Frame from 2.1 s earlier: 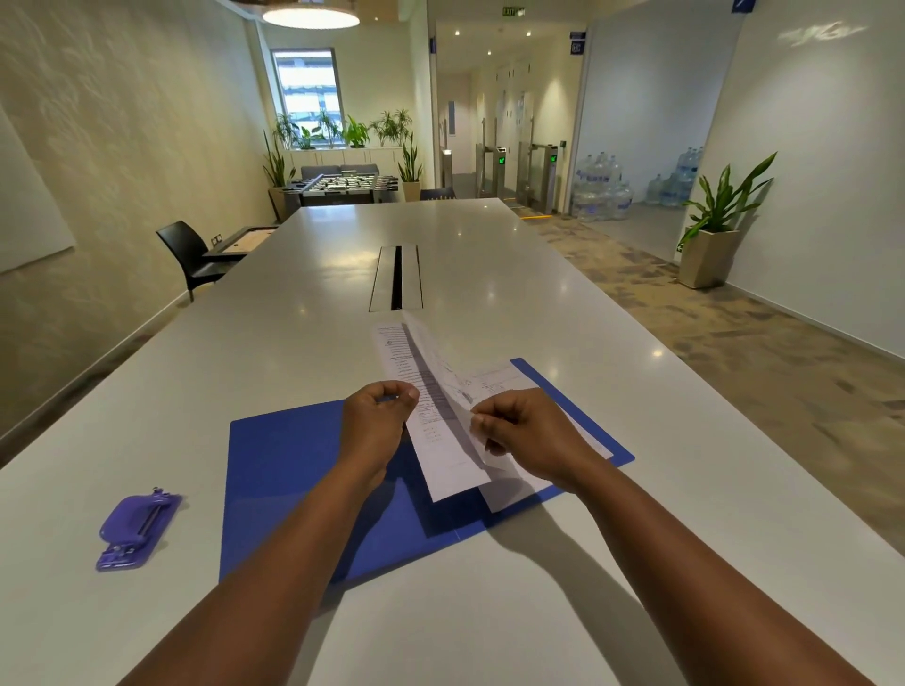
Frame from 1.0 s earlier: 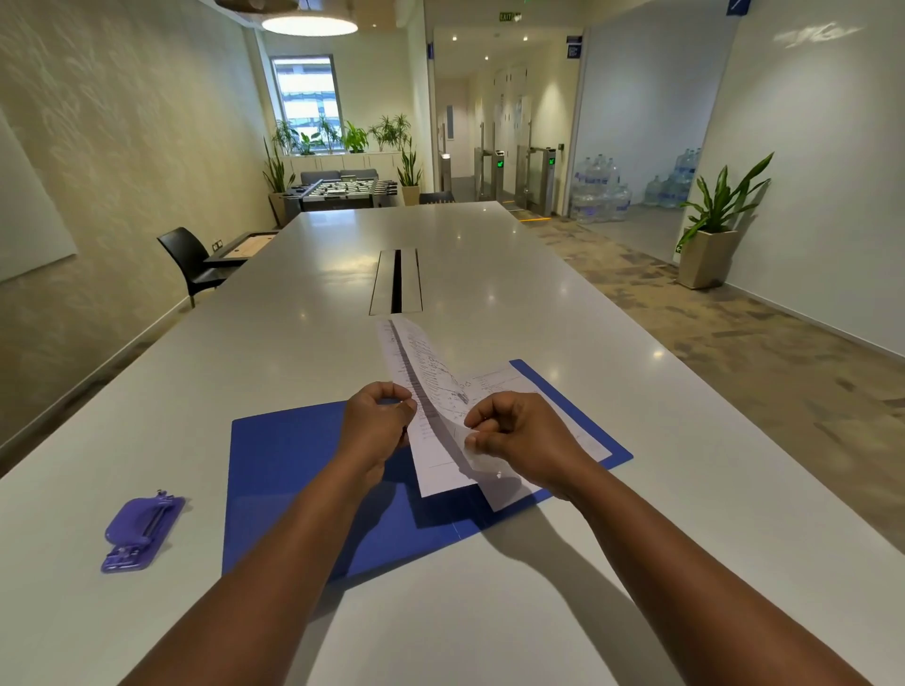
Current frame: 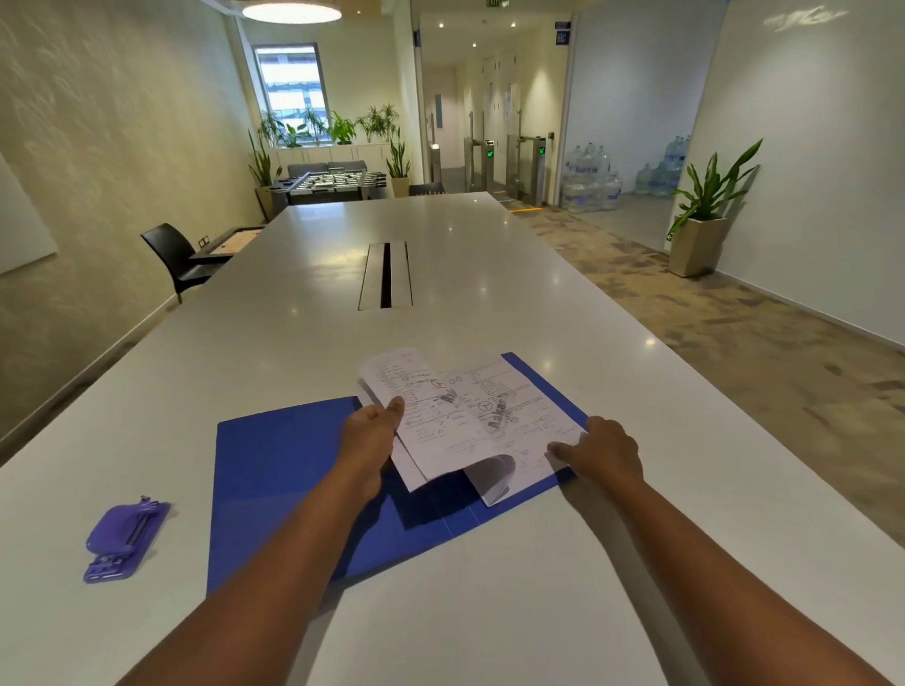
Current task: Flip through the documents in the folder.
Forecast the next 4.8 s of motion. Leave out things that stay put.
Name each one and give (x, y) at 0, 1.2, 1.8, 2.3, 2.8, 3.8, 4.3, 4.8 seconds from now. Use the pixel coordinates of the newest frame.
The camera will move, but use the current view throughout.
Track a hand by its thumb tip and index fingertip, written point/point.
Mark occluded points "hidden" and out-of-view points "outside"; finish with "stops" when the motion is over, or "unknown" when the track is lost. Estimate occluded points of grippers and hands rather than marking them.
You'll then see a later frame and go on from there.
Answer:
stack of white printed documents: (471, 420) (467, 418) (457, 414) (459, 415) (466, 421) (467, 418) (450, 413) (446, 414)
left hand: (402, 399)/(399, 427) (399, 402)/(408, 414) (404, 385)/(403, 382) (414, 398)/(417, 404) (401, 404)/(402, 413) (393, 403)/(395, 404) (418, 394)/(426, 396) (426, 403)/(426, 409)
right hand: (544, 449)/(578, 439) (530, 390)/(520, 386) (472, 417)/(475, 410) (462, 440)/(449, 423) (549, 426)/(562, 419) (580, 404)/(578, 420) (504, 408)/(510, 413) (497, 414)/(501, 393)

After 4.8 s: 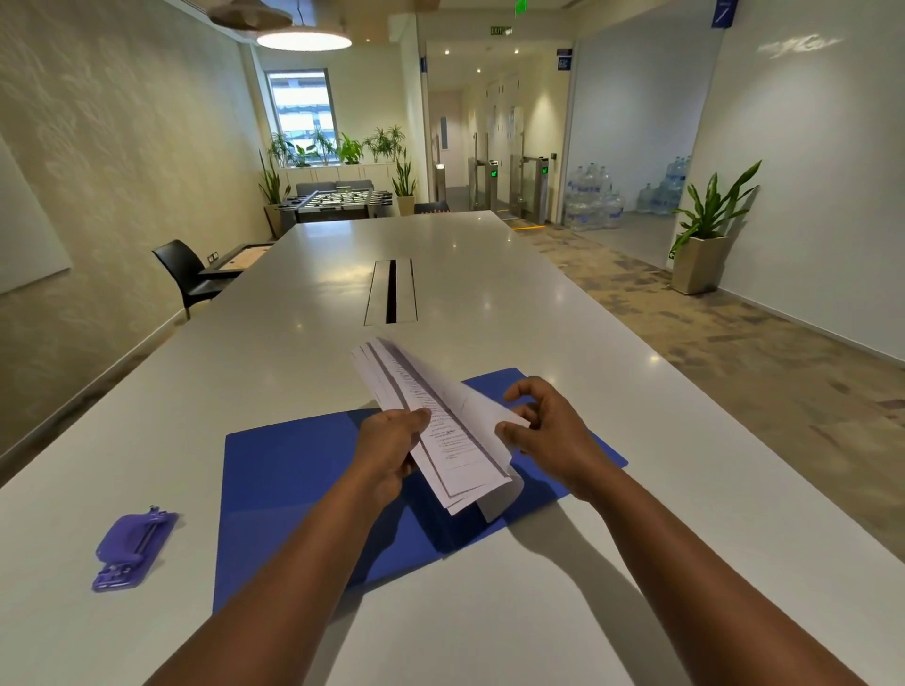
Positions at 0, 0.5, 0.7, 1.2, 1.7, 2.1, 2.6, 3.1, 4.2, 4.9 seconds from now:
left hand: (431, 415)/(431, 422) (427, 412)/(426, 409) (422, 410)/(424, 404) (420, 402)/(427, 402) (424, 402)/(430, 399) (425, 390)/(424, 392) (426, 398)/(421, 398) (400, 406)/(404, 411) (387, 399)/(393, 399) (416, 405)/(400, 390)
right hand: (499, 427)/(504, 406) (453, 485)/(450, 427) (456, 463)/(452, 438) (470, 449)/(475, 446) (482, 426)/(476, 437) (480, 415)/(483, 450) (480, 445)/(478, 438) (524, 403)/(530, 390) (516, 399)/(512, 408) (499, 450)/(490, 402)

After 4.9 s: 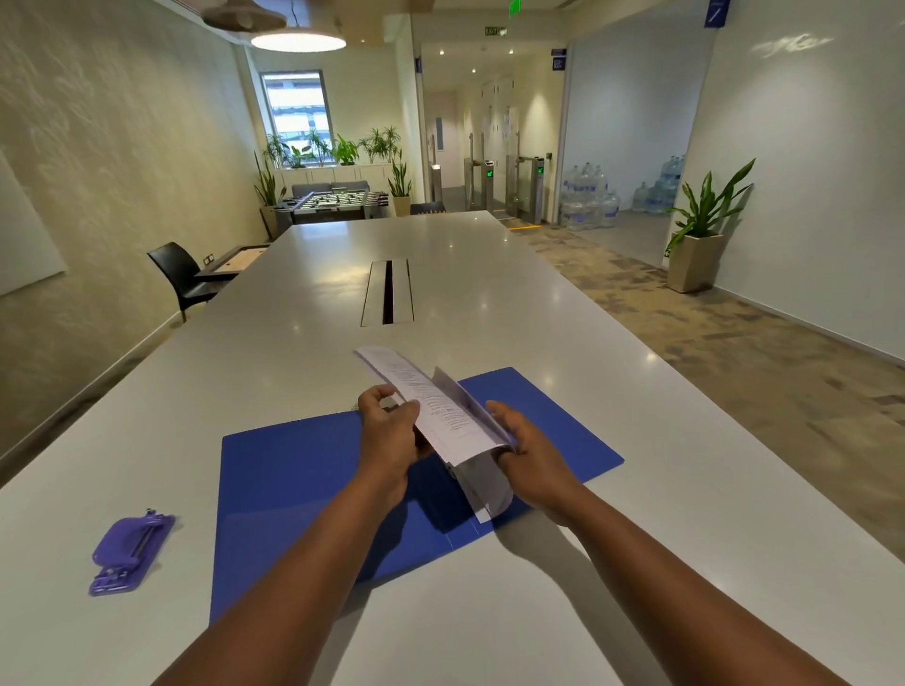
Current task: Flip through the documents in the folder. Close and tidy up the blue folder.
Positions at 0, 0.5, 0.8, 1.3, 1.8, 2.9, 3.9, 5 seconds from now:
blue ring binder: (410, 491) (410, 491) (410, 491) (408, 487) (415, 472) (403, 466) (404, 468) (505, 443)
stack of white printed documents: (450, 424) (469, 427) (492, 430) (497, 439) (500, 448) (493, 454) (498, 456) (522, 508)
left hand: (412, 405)/(396, 390) (466, 424)/(442, 398) (478, 486)/(452, 444) (473, 473)/(453, 447) (432, 477)/(436, 459) (393, 487)/(370, 462) (232, 423)/(227, 409) (453, 455)/(460, 435)
right hand: (495, 450)/(487, 402) (510, 438)/(493, 400) (540, 461)/(530, 417) (581, 423)/(599, 416) (570, 459)/(587, 456) (424, 520)/(438, 506) (422, 520)/(440, 512) (623, 415)/(599, 420)

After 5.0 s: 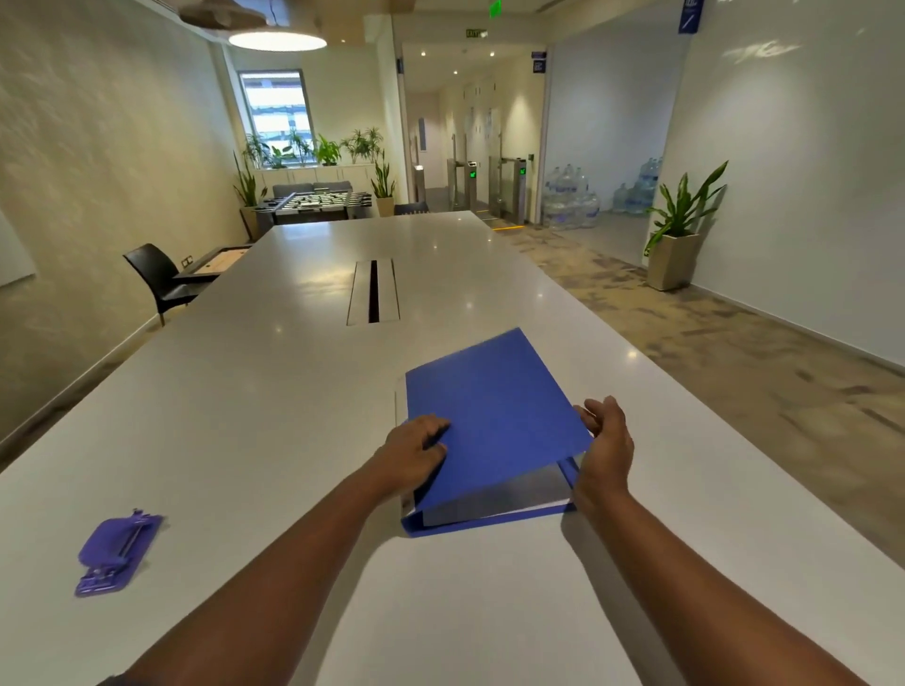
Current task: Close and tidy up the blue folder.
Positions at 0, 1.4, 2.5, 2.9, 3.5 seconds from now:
blue ring binder: (492, 431) (429, 449) (419, 455) (422, 450) (420, 444)
stack of white printed documents: (509, 495) hidden hidden (426, 520) (426, 520)
left hand: (441, 446)/(448, 427) (377, 445)/(367, 428) (392, 451)/(375, 421) (410, 442)/(391, 409) (413, 433)/(395, 399)
right hand: (604, 403)/(582, 409) (476, 440)/(506, 433) (463, 442)/(484, 437) (444, 429)/(465, 405) (432, 418)/(454, 383)

